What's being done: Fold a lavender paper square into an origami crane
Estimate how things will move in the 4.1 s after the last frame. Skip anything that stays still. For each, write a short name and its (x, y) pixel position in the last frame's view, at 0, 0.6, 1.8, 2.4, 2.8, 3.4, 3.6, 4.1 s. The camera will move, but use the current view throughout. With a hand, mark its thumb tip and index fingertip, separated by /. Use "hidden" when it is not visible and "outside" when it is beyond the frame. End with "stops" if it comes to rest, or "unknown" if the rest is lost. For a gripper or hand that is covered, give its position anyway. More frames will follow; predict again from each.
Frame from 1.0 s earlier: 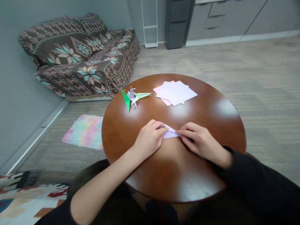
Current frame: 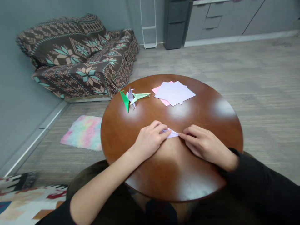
left hand: (166, 134)/(170, 132) (168, 136)/(174, 132) (169, 141)/(174, 137) (171, 141)/(174, 138) (169, 141)/(172, 133) (166, 138)/(170, 133) (166, 135)/(169, 134) (167, 136)/(168, 134)
right hand: (184, 139)/(179, 138) (183, 137)/(176, 137) (185, 147)/(176, 147) (172, 128)/(172, 129) (170, 127)/(172, 129) (173, 130)/(176, 133) (172, 132)/(176, 136) (174, 134)/(179, 139)

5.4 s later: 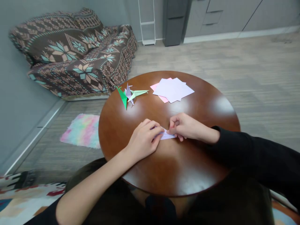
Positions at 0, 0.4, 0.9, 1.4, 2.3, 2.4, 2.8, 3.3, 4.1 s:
partly folded lavender paper: (166, 134) (162, 142) (160, 142) (159, 142) (157, 142) (157, 142) (158, 142) stops
left hand: (161, 134)/(164, 134) (157, 140)/(161, 141) (155, 142)/(157, 142) (154, 142)/(156, 142) (154, 143)/(157, 142) (154, 144)/(156, 143) (154, 145)/(156, 143) (154, 145)/(157, 140) (154, 146)/(158, 143)
right hand: (170, 133)/(173, 132) (170, 137)/(172, 137) (170, 139)/(161, 140) (170, 141)/(161, 141) (167, 149)/(159, 144) (168, 149)/(159, 144) (167, 147)/(159, 142) (167, 146)/(158, 141) (174, 146)/(163, 144)

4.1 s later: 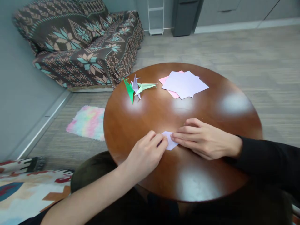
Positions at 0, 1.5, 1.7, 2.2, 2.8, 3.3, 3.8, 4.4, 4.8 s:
partly folded lavender paper: (169, 140) (179, 137) (179, 138) (177, 136) (175, 139) (178, 137) (170, 128) stops
left hand: (163, 145)/(167, 142) (167, 146)/(176, 136) (167, 146)/(176, 136) (167, 146)/(181, 134) (168, 145)/(180, 137) (175, 141)/(180, 138) (172, 144)/(180, 139) (170, 149)/(179, 139) (170, 149)/(179, 139)
right hand: (186, 147)/(173, 144) (184, 134)/(188, 132) (186, 134)/(191, 131) (190, 130)/(196, 127) (186, 134)/(190, 132) (186, 135)/(190, 134) (185, 138)/(184, 140) (186, 139)/(187, 142) (187, 141)/(188, 143)

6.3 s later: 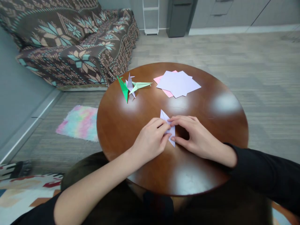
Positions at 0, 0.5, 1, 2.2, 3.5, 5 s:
partly folded lavender paper: (168, 128) (167, 126) (170, 135) (166, 136) stops
left hand: (169, 133)/(173, 131) (169, 134)/(172, 132) (167, 134)/(165, 138) (162, 137)/(165, 135) (171, 142)/(171, 132) (162, 158)/(170, 147)
right hand: (172, 137)/(170, 128) (174, 135)/(173, 126) (179, 133)/(177, 135) (181, 142)/(176, 138) (172, 135)/(171, 135) (173, 137)/(176, 135)

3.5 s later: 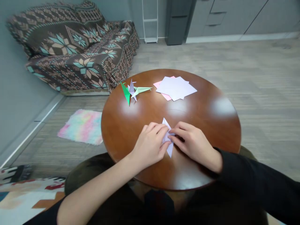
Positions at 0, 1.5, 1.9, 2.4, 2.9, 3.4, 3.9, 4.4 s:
left hand: (170, 141)/(170, 131) (162, 155)/(169, 145) (163, 156)/(168, 149) (166, 155)/(171, 146) (165, 138)/(171, 135) (165, 142)/(169, 137) stops
right hand: (171, 135)/(170, 135) (172, 136)/(174, 135) (172, 136)/(175, 134) (181, 116)/(183, 118) (171, 139)/(168, 137) (173, 149)/(168, 148) (172, 155)/(166, 154) (175, 164)/(167, 159)

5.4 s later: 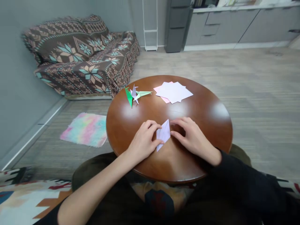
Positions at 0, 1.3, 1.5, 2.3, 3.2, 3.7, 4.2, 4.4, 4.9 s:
partly folded lavender paper: (163, 134) (168, 125) (163, 128) (165, 130) (165, 130) (166, 130) (169, 141) stops
left hand: (162, 141)/(162, 130) (159, 121)/(166, 119) (162, 130)/(162, 123) (163, 140)/(162, 138) (160, 130)/(160, 135) (160, 131)/(160, 132) (167, 137)/(170, 136) (167, 138)/(171, 134) (167, 140)/(172, 134)
right hand: (172, 132)/(170, 125) (176, 122)/(175, 128) (171, 132)/(164, 128) (169, 135)/(171, 139) (170, 130)/(171, 134) (169, 129)/(169, 131) (172, 141)/(175, 146) (175, 129)/(174, 127) (172, 127)/(169, 124)

